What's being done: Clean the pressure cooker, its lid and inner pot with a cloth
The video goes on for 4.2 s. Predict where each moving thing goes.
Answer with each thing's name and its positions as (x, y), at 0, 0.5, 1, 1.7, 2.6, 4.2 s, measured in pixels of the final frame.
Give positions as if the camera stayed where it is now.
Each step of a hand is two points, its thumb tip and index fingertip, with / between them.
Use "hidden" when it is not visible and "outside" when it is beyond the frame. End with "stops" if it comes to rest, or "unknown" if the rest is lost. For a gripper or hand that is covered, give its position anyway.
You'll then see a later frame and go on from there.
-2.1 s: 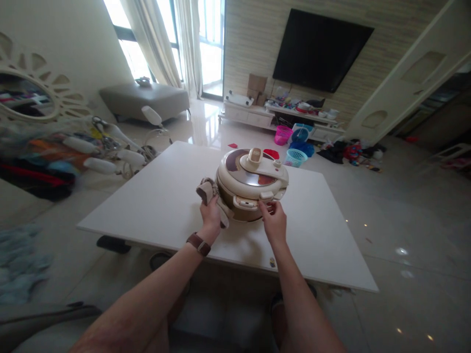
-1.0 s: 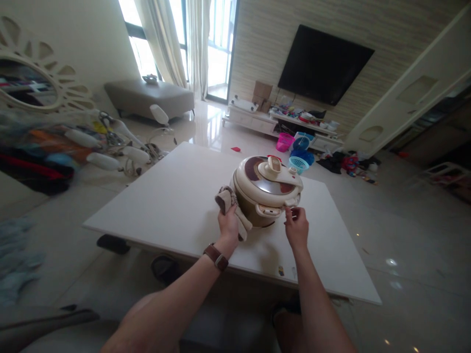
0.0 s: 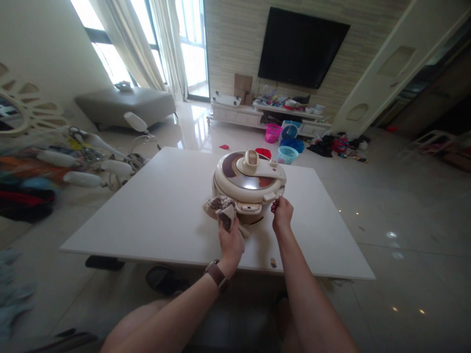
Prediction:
beige patterned cloth: (223, 211) (210, 194) (223, 218) (209, 190) (205, 195) (267, 179)
left hand: (238, 217)/(233, 212) (219, 198)/(218, 194) (237, 221)/(233, 216) (222, 197)/(218, 194) (207, 189)/(209, 187) (218, 197)/(222, 198)
right hand: (279, 194)/(277, 201) (269, 211)/(266, 218) (273, 201)/(270, 212) (278, 200)/(271, 207) (281, 209)/(278, 210) (261, 197)/(264, 181)

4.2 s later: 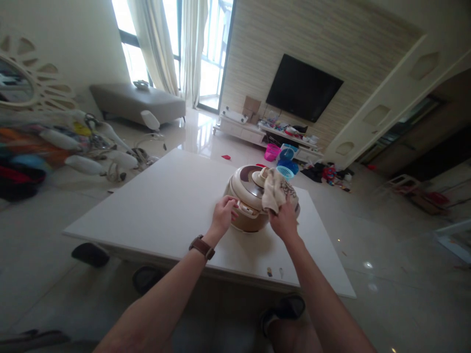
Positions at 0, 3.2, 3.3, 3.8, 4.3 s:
beige patterned cloth: (277, 192) (274, 230) (268, 229) (259, 235) (261, 235)
left hand: (236, 201)/(238, 202) (246, 204)/(240, 209) (246, 204)/(240, 209) (245, 204)/(239, 209) (236, 203)/(235, 211)
right hand: (270, 207)/(274, 194) (275, 228)/(273, 226) (267, 221)/(267, 222) (265, 228)/(264, 227) (271, 226)/(272, 223)

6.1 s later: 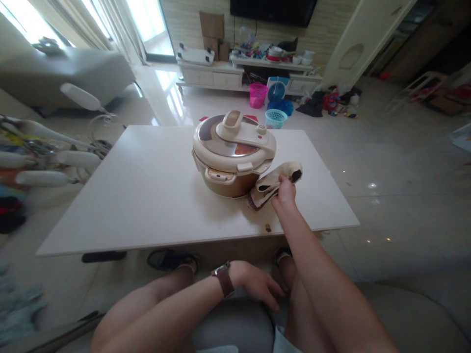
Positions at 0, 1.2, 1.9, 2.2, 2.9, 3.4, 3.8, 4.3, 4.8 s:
cream and brown pressure cooker: (233, 154) (233, 154) (233, 154) (233, 154) (233, 154) (216, 159) (212, 160) (209, 159) (207, 171)
beige patterned cloth: (274, 183) (248, 200) (234, 203) (258, 188) (273, 186) (275, 187) (278, 185) (273, 185) (274, 182)
left hand: (275, 302)/(280, 287) (193, 178)/(197, 179) (184, 179)/(188, 178) (198, 178)/(208, 184) (238, 179)/(238, 187) (189, 179)/(185, 183) (188, 183)/(192, 189) (220, 184)/(224, 196) (187, 203)/(180, 201)
right hand: (279, 175)/(280, 172) (249, 191)/(250, 188) (251, 187)/(250, 185) (276, 174)/(277, 169) (278, 178)/(280, 174) (283, 177)/(284, 173) (285, 176)/(285, 172) (278, 177)/(278, 173) (277, 176)/(276, 170)

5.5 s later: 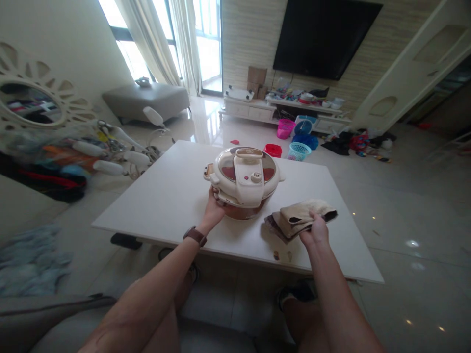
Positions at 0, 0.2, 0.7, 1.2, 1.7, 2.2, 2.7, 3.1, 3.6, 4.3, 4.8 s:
cream and brown pressure cooker: (244, 181) (253, 173) (256, 173) (256, 173) (256, 173) (254, 174) stops
beige patterned cloth: (299, 219) (302, 222) (276, 236) (220, 188) (231, 174) (228, 173) (215, 170) (233, 171) (238, 170) (198, 168) (208, 169)
left hand: (237, 207)/(219, 183) (245, 196)/(226, 175) (267, 224)/(272, 233) (212, 180)/(219, 182) (238, 190)/(243, 172) (240, 189)/(242, 169) (224, 175)/(223, 163) (238, 183)/(243, 163) (242, 189)/(245, 174) (199, 171)/(200, 172) (216, 175)/(218, 176)

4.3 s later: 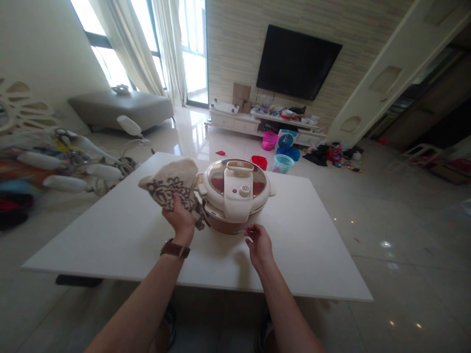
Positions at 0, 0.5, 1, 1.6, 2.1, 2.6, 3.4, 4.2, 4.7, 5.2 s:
beige patterned cloth: (175, 188) (188, 189) (188, 192) (187, 191) (188, 191) (199, 213) (198, 216) (228, 235) (218, 237) (192, 202)
left hand: (176, 192)/(178, 192) (197, 196)/(199, 196) (195, 197)/(198, 199) (196, 197)/(198, 197) (197, 197)/(201, 198) (212, 219)/(213, 218) (207, 216)/(209, 216) (235, 236)/(235, 234) (214, 230)/(218, 226) (199, 205)/(202, 202)
right hand: (254, 226)/(252, 228) (247, 226)/(245, 228) (242, 228)/(242, 228) (240, 229)/(241, 229) (245, 226)/(246, 226) (257, 221)/(257, 222) (258, 221)/(258, 222) (268, 221)/(269, 221) (269, 221)/(270, 221) (262, 221)/(263, 223)

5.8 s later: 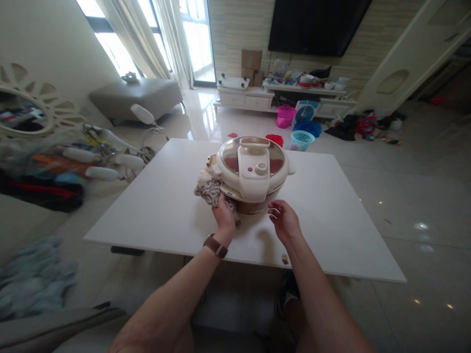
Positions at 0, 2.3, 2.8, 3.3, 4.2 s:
beige patterned cloth: (213, 192) (204, 179) (218, 197) (216, 195) (286, 243)
left hand: (221, 193)/(223, 190) (208, 177)/(211, 176) (232, 201)/(232, 201) (229, 201)/(228, 199) (272, 231)/(279, 226)
right hand: (274, 202)/(275, 204) (275, 202)/(275, 205) (268, 203)/(269, 205) (272, 202)/(272, 203) (313, 208)/(302, 215)

